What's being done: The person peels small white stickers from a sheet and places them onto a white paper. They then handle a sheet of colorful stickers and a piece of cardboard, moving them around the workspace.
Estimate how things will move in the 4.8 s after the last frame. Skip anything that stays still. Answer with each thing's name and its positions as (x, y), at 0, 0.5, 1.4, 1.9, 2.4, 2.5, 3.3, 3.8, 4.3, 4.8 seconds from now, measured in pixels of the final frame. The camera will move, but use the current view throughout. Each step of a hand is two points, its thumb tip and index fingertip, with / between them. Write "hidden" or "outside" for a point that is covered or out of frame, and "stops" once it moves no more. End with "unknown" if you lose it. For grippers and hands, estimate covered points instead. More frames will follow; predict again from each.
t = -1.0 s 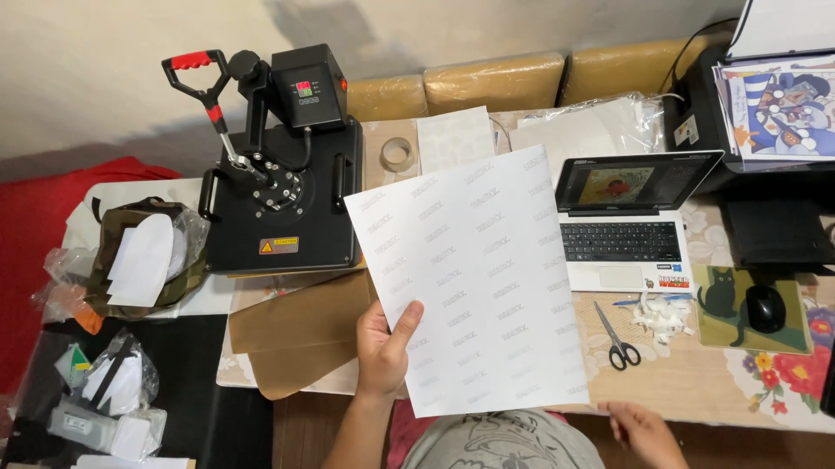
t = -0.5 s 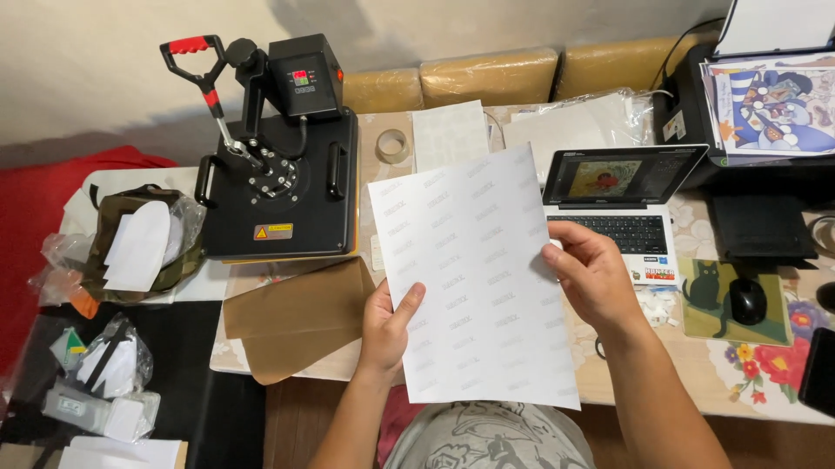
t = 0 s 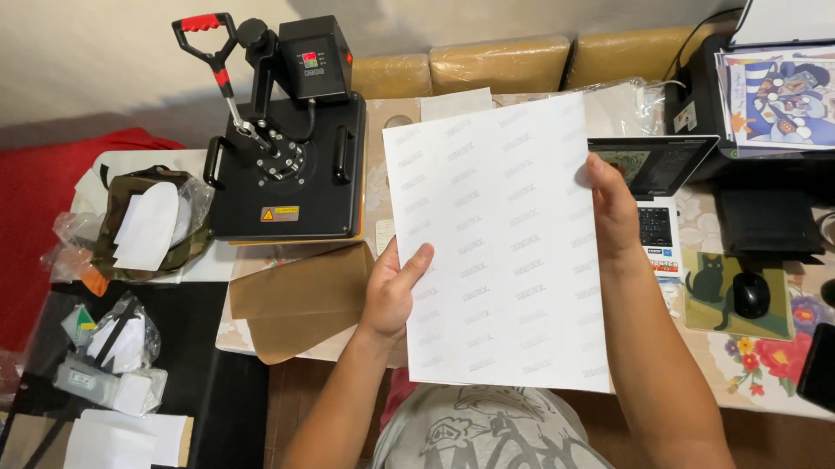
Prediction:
white paper sheet with gray watermarks: (498, 248) (496, 316) (496, 293) (499, 292) (504, 314) (506, 320) (497, 300) (511, 338) (499, 327) (486, 303)
left hand: (427, 237)/(433, 229) (415, 341)/(456, 305) (448, 318)/(460, 278) (458, 285)/(446, 251) (504, 298)/(480, 258) (504, 304)/(471, 262) (437, 283)/(454, 253) (452, 311)/(458, 272) (433, 358)/(416, 306) (431, 300)/(434, 263)
right hand: (585, 158)/(547, 150) (588, 217)/(550, 177) (625, 258)/(545, 251) (594, 236)/(539, 222) (506, 266)/(487, 248) (498, 267)/(476, 251) (586, 232)/(566, 202) (582, 215)/(558, 202) (580, 251)/(559, 216) (552, 243)/(548, 218)

